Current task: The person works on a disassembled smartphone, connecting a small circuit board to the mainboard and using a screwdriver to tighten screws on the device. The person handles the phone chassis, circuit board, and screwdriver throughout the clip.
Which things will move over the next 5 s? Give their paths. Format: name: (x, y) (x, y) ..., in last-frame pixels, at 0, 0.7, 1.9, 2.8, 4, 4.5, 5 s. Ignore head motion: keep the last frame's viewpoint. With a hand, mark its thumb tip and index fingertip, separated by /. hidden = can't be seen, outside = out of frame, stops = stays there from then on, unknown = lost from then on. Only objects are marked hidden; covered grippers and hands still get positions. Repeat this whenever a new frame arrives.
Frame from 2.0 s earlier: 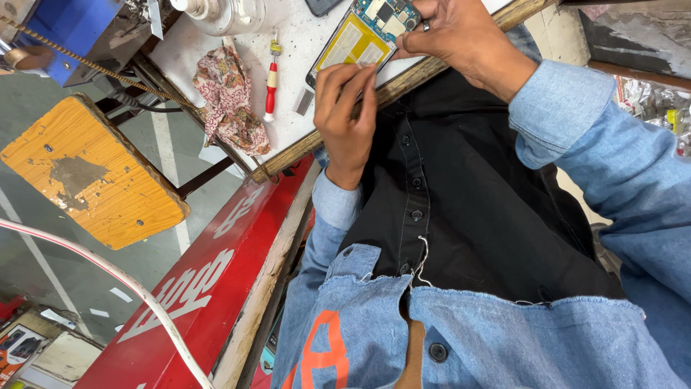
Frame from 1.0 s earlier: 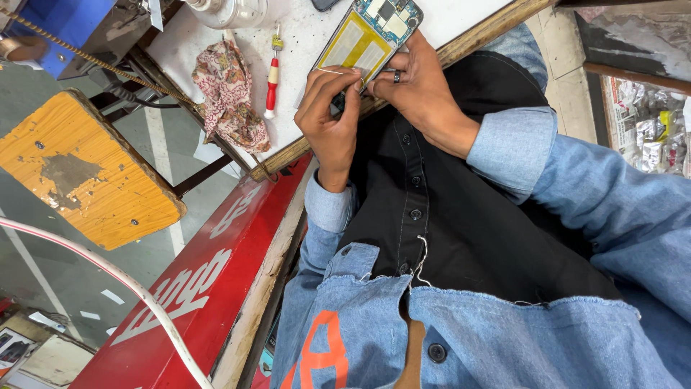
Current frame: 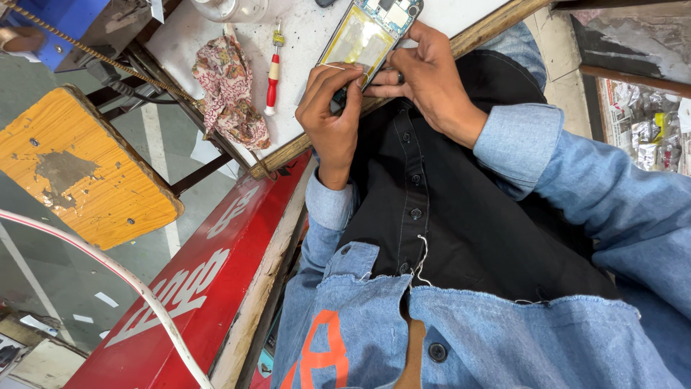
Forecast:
blue-green phone mainboard: (392, 11) (400, 18) (386, 23) (389, 28) stops
left hand: (360, 79)/(359, 70) (361, 79)/(362, 69) (392, 64)/(386, 55) (395, 68)/(389, 60) stops
right hand: (392, 50)/(378, 32) (418, 35)/(397, 63) (407, 30)/(396, 34) (413, 53)/(399, 44) (409, 59)/(397, 44) stops

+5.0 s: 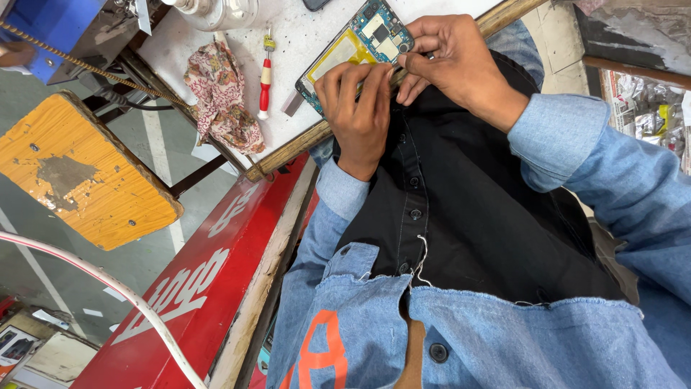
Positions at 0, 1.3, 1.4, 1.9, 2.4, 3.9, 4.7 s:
phone chassis with yellow adhesive: (353, 54) (354, 54) (354, 54) (352, 51) (352, 52) (355, 22) (358, 8)
blue-green phone mainboard: (382, 31) (383, 32) (383, 31) (381, 31) (380, 28) (404, 34) (406, 26)
left hand: (389, 72)/(384, 64) (387, 77)/(389, 63) (387, 76)/(389, 62) (387, 79)/(386, 66) (337, 106)/(331, 100) (315, 55)/(276, 27) (375, 58)/(274, 16)
right hand: (399, 57)/(392, 48) (403, 56)/(392, 48) (400, 56)/(391, 48) (401, 56)/(394, 51) (402, 52)/(395, 46) (394, 70)/(384, 62) (392, 66)/(386, 65)

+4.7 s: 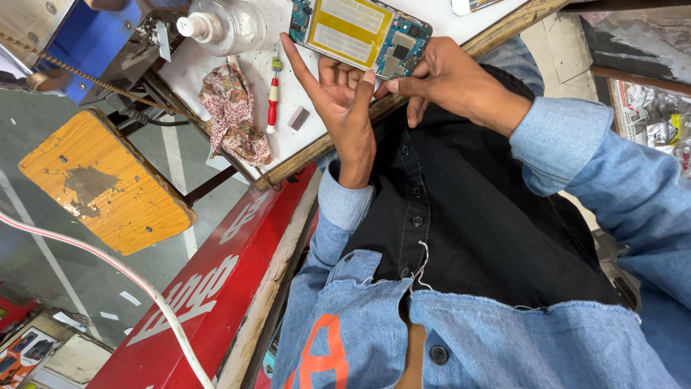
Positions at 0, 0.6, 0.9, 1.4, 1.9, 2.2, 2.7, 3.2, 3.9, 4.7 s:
phone chassis with yellow adhesive: (358, 31) (358, 33) (358, 33) (358, 33) (360, 33) (360, 33) (360, 34) (358, 34) (352, 56) (373, 45)
blue-green phone mainboard: (404, 46) (402, 48) (402, 48) (403, 47) (404, 46) (405, 47) (405, 46) (404, 48) (394, 38) (404, 22)
left hand: (374, 77)/(281, 41) (370, 76)/(281, 40) (369, 78)/(282, 40) (371, 75)/(281, 40) (374, 75)/(281, 36) (376, 76)/(283, 39) (379, 79)/(285, 39) (357, 71)/(284, 43) (305, 100)/(287, 84) (343, 93)/(317, 94)
right hand: (391, 83)/(386, 82) (389, 85)/(383, 85) (391, 85)/(385, 84) (390, 85)/(384, 82) (391, 83)/(385, 78) (391, 83)/(386, 80) (389, 81)/(386, 81) (392, 83)/(385, 80) (402, 67)/(395, 69) (447, 34)/(440, 35)

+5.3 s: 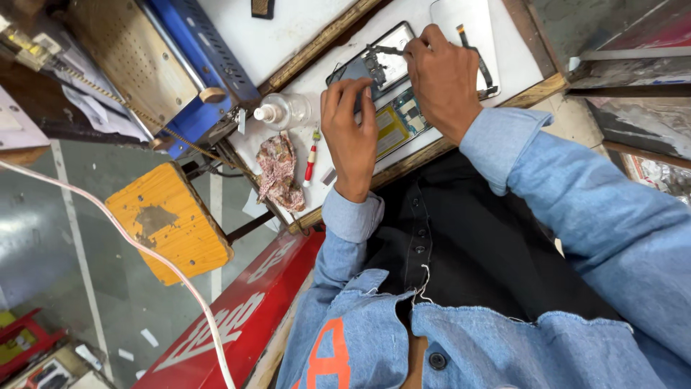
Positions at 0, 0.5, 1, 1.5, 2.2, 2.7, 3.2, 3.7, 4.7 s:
small black circuit board strip: (387, 50) (396, 108) (417, 137) (372, 132) (355, 130) (355, 132) (357, 132) (347, 122) (347, 122)
left hand: (367, 93)/(368, 83) (415, 135)/(383, 88) (430, 158)/(411, 118) (385, 143)/(365, 119) (370, 141)/(342, 113) (370, 141)/(339, 116) (374, 140)/(344, 115) (404, 133)/(401, 107) (421, 138)/(394, 87)
right hand: (405, 56)/(409, 51) (417, 133)/(417, 140) (425, 149)/(425, 159) (421, 92)/(405, 89) (420, 94)/(420, 88) (440, 101)/(434, 95) (435, 102)/(432, 98) (443, 96)/(441, 92) (439, 100)/(437, 99)

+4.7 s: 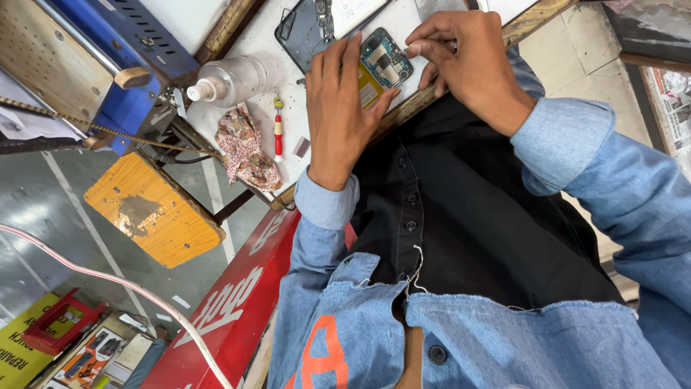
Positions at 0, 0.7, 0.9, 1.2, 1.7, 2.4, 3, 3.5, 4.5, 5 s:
blue-green phone mainboard: (387, 59) (388, 58) (388, 58) (388, 59) (391, 57) (389, 60) (385, 61) (375, 72) (373, 72) (378, 69)
left hand: (396, 92)/(355, 33) (403, 84)/(371, 30) (403, 84)/(370, 31) (403, 83)/(369, 33) (401, 81)/(373, 35) (392, 74)/(382, 31) (400, 89)/(376, 34) (392, 95)/(356, 48) (389, 91)/(356, 45) (399, 87)/(361, 43)
right hand: (413, 41)/(412, 41) (414, 39)/(409, 35) (416, 39)/(411, 36) (416, 39)/(411, 36) (414, 41)/(411, 37) (410, 43)/(408, 37) (398, 58)/(398, 51) (397, 61)/(401, 55) (374, 68)/(372, 63) (382, 56)/(380, 64)

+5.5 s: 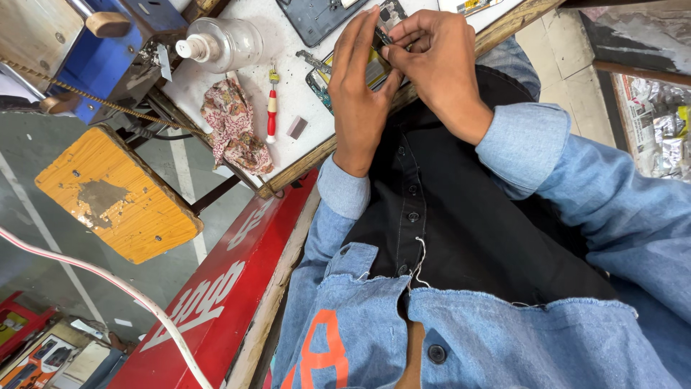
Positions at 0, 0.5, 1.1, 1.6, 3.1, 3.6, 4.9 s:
phone chassis with yellow adhesive: (371, 65) (372, 66) (373, 63) (375, 62) (373, 56) (382, 55) (364, 58)
blue-green phone mainboard: (383, 39) (384, 38) (391, 37) (395, 35) (398, 26) (398, 36) (392, 34)
left hand: (403, 69)/(374, 12) (404, 68)/(375, 10) (399, 68)/(375, 10) (407, 70)/(377, 12) (404, 57)/(387, 12) (374, 51)/(383, 14) (321, 56)/(313, 33)
right hand: (387, 47)/(393, 37) (388, 40)/(393, 35) (391, 42)/(399, 34) (413, 31)/(425, 16) (435, 65)/(416, 18) (416, 42)/(408, 14) (393, 34)/(395, 6)

